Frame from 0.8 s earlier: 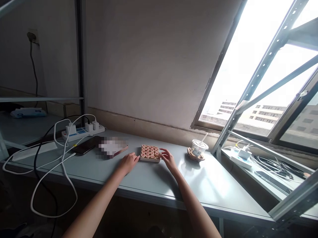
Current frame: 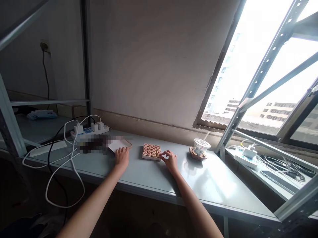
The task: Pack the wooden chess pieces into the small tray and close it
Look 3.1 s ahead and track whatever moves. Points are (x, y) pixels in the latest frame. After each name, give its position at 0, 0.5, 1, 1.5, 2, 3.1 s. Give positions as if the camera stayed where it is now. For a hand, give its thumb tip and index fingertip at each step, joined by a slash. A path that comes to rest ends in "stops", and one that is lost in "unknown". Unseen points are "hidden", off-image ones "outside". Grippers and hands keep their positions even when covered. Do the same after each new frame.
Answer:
printed cardboard box lid: (120, 145) (136, 135) (159, 141) (154, 146) (153, 151) (153, 149)
left hand: (126, 152)/(128, 151) (133, 136)/(135, 135) (150, 145)/(149, 139) (146, 143)/(145, 143) (147, 148)/(146, 144) (147, 147)/(146, 143)
right hand: (160, 154)/(160, 156) (161, 154)/(161, 156) (163, 153)/(169, 144) (158, 155)/(161, 149) (157, 155)/(159, 150) (154, 156)/(157, 152)

